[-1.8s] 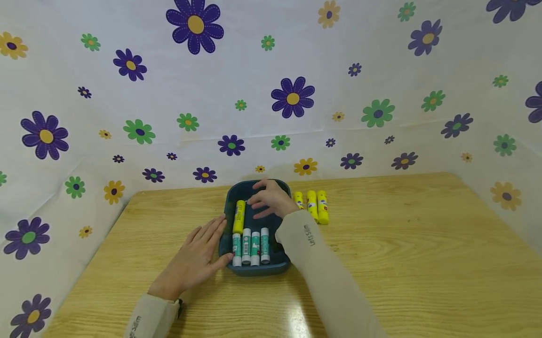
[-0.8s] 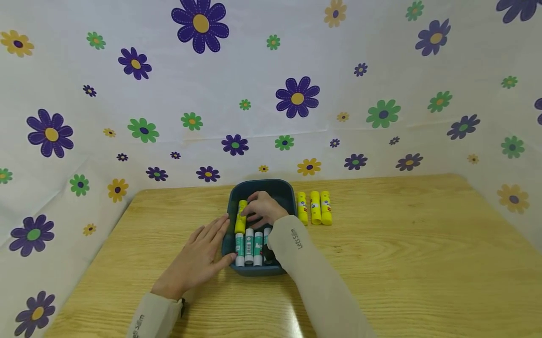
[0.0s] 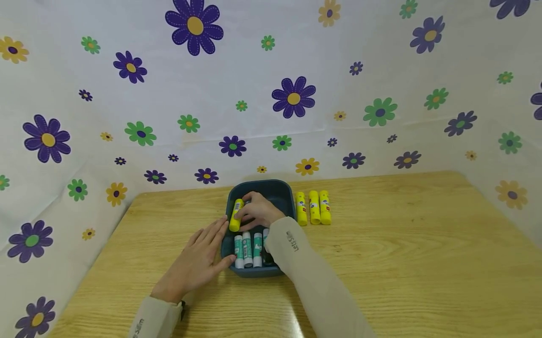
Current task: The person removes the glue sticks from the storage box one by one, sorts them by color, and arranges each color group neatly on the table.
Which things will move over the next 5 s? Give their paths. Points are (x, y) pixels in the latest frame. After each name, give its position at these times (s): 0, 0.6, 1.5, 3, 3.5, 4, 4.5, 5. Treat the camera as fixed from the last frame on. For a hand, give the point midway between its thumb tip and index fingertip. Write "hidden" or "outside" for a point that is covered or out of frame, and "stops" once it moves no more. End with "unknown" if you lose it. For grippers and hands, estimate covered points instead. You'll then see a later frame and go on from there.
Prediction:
yellow glue stick: (236, 215) (244, 200) (277, 181) (324, 186) (333, 190) (337, 194) (339, 199) (339, 204)
right hand: (240, 207) (247, 191) (279, 173) (326, 178) (334, 181) (339, 185) (340, 190) (340, 194)

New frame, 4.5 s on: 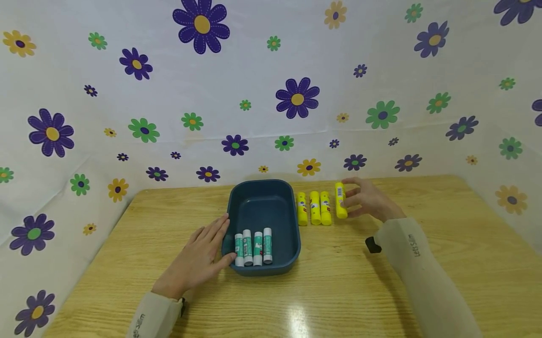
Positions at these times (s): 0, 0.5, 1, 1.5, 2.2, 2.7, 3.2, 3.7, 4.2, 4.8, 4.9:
right hand: (341, 191) (341, 195) (339, 198) (336, 200) (336, 195) (335, 185) (319, 182) (300, 184) (285, 193) (271, 208) (269, 212)

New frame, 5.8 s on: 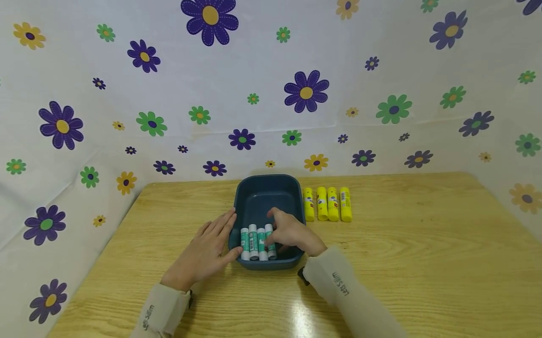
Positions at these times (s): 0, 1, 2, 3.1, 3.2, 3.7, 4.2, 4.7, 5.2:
green and white glue stick: (270, 241) (270, 228) (300, 214) (326, 227) (328, 230) (331, 240) stops
right hand: (267, 228) (267, 220) (296, 206) (322, 216) (323, 219) (326, 230) (327, 233) (327, 234) (332, 223)

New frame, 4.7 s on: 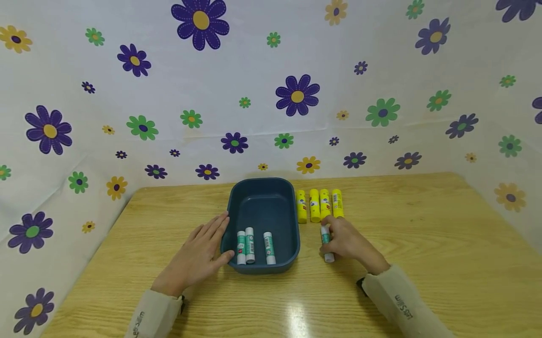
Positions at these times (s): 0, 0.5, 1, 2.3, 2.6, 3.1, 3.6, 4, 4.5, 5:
green and white glue stick: (269, 248) (269, 248) (269, 248) (269, 248) (265, 249) (260, 250) (255, 250) (258, 236) (268, 228) (282, 222)
right hand: (320, 236) (324, 225) (307, 197) (265, 226) (262, 233) (259, 241) (251, 240) (257, 219) (266, 213) (279, 207)

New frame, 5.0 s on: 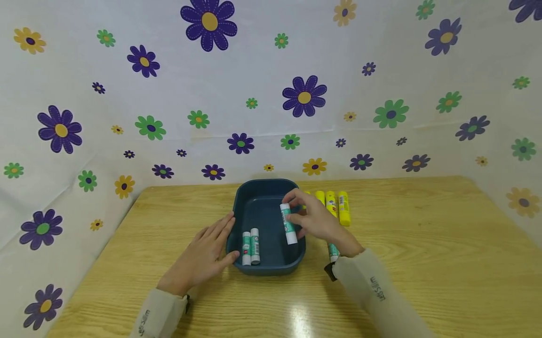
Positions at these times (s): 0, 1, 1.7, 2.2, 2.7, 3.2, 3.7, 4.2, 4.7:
green and white glue stick: (289, 223) (319, 224) (334, 229) (345, 236) (347, 242) stops
right hand: (285, 208) (315, 209) (329, 212) (337, 220) (339, 227) (339, 231) (340, 230) (342, 218) (309, 204)

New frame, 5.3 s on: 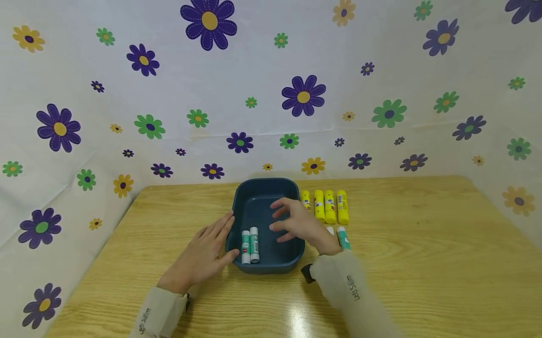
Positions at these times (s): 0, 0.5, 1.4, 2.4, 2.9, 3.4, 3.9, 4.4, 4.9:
green and white glue stick: (254, 245) (254, 245) (254, 246) (258, 244) (267, 231) (279, 225) (297, 222) (324, 226) (350, 230)
right hand: (272, 216) (260, 228) (255, 239) (255, 231) (264, 218) (275, 212) (293, 209) (318, 213) (343, 215)

